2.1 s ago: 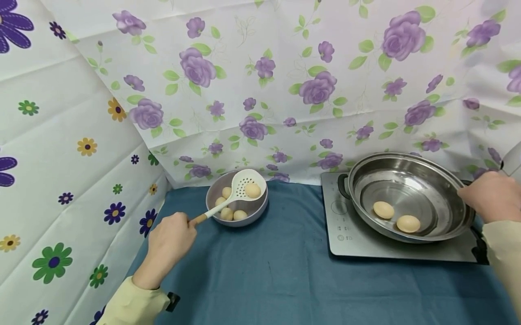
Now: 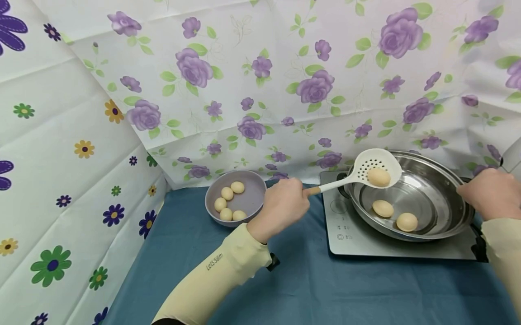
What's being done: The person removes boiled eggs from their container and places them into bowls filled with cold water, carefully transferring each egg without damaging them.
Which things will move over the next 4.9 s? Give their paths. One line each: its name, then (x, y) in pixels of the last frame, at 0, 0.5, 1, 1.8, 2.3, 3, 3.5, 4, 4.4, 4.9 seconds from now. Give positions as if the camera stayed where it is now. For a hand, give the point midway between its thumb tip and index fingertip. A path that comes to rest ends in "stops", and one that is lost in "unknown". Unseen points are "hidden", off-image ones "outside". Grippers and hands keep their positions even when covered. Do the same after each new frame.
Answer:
white slotted spoon with wooden handle: (358, 177) (369, 180) (370, 180) (371, 177) (370, 176) (367, 175) (359, 169) (309, 168) (263, 174) (228, 183)
beige egg: (379, 177) (389, 183) (388, 183) (388, 183) (388, 182) (409, 201) stops
left hand: (300, 197) (313, 199) (316, 199) (319, 199) (319, 196) (317, 194) (305, 196) (257, 201) (219, 207) (186, 214)

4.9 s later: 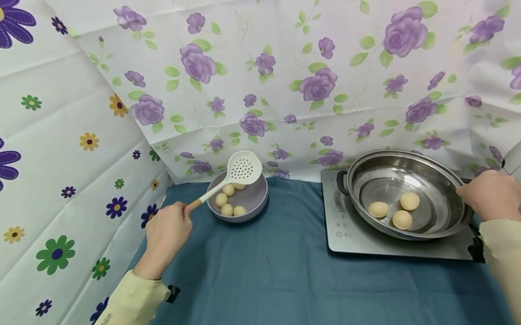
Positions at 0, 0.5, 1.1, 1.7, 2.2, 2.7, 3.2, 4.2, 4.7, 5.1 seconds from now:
white slotted spoon with wooden handle: (230, 179) (222, 190) (222, 197) (232, 203) (233, 202) (233, 201) (230, 195) (237, 190) (272, 180) (308, 174)
beige egg: (239, 211) (239, 211) (239, 211) (252, 206) (256, 201) (257, 196) (255, 188) (261, 182) (297, 174) (335, 167)
left hand: (188, 209) (177, 220) (175, 222) (184, 227) (187, 227) (191, 226) (189, 221) (195, 217) (226, 207) (257, 197)

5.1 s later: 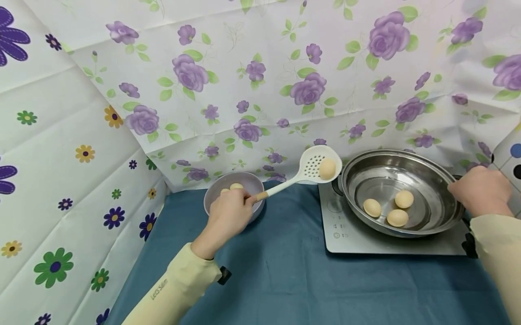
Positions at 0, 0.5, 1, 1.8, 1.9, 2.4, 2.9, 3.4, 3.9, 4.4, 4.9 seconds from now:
white slotted spoon with wooden handle: (301, 176) (330, 171) (356, 176) (364, 180) (364, 180) (364, 180) (363, 178) (364, 175) (358, 177) stops
beige egg: (327, 168) (350, 166) (368, 173) (394, 182) (394, 182) (395, 188) (386, 203) stops
left hand: (253, 201) (280, 195) (303, 196) (316, 202) (316, 201) (317, 199) (316, 199) (312, 200) (309, 200) stops

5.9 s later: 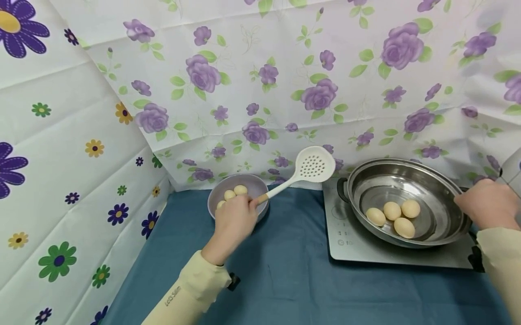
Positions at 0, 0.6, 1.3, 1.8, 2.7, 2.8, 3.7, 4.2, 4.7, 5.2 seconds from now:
white slotted spoon with wooden handle: (296, 176) (242, 184) (216, 182) (218, 183) (235, 199) (235, 200) (236, 205) (236, 209) (235, 205) (234, 203)
beige egg: (241, 190) (241, 190) (241, 190) (241, 190) (260, 204) (260, 204) (261, 205) (260, 204) (261, 197) (254, 199)
left hand: (254, 204) (204, 214) (178, 214) (178, 211) (193, 225) (194, 226) stops

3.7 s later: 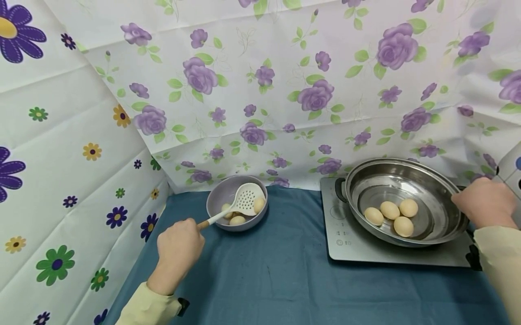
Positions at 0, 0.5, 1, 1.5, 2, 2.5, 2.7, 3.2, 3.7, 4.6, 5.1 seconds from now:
white slotted spoon with wooden handle: (234, 206) (234, 210) (234, 206) (232, 205) (232, 202) (239, 198) (248, 196) (283, 186) (309, 179) (349, 176) (364, 182)
beige egg: (259, 206) (258, 205) (259, 198) (252, 200) (255, 197) (261, 192) (271, 190) (307, 182) (331, 177) (373, 177) (390, 185)
left hand: (195, 232) (196, 234) (195, 232) (194, 231) (193, 230) (200, 223) (207, 222) (238, 209) (263, 201) (297, 197) (314, 201)

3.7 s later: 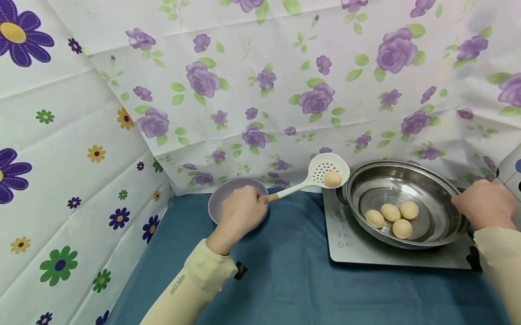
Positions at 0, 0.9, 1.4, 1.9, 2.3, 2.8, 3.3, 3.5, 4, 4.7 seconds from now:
white slotted spoon with wooden handle: (310, 181) (350, 178) (365, 184) (370, 186) (374, 183) (374, 182) (372, 179) (370, 177) (365, 178) (358, 178)
beige egg: (332, 179) (374, 179) (391, 187) (393, 191) (397, 190) (394, 191) (401, 204) stops
left hand: (264, 203) (299, 199) (315, 203) (322, 204) (325, 201) (325, 199) (323, 197) (321, 197) (316, 198) (307, 199)

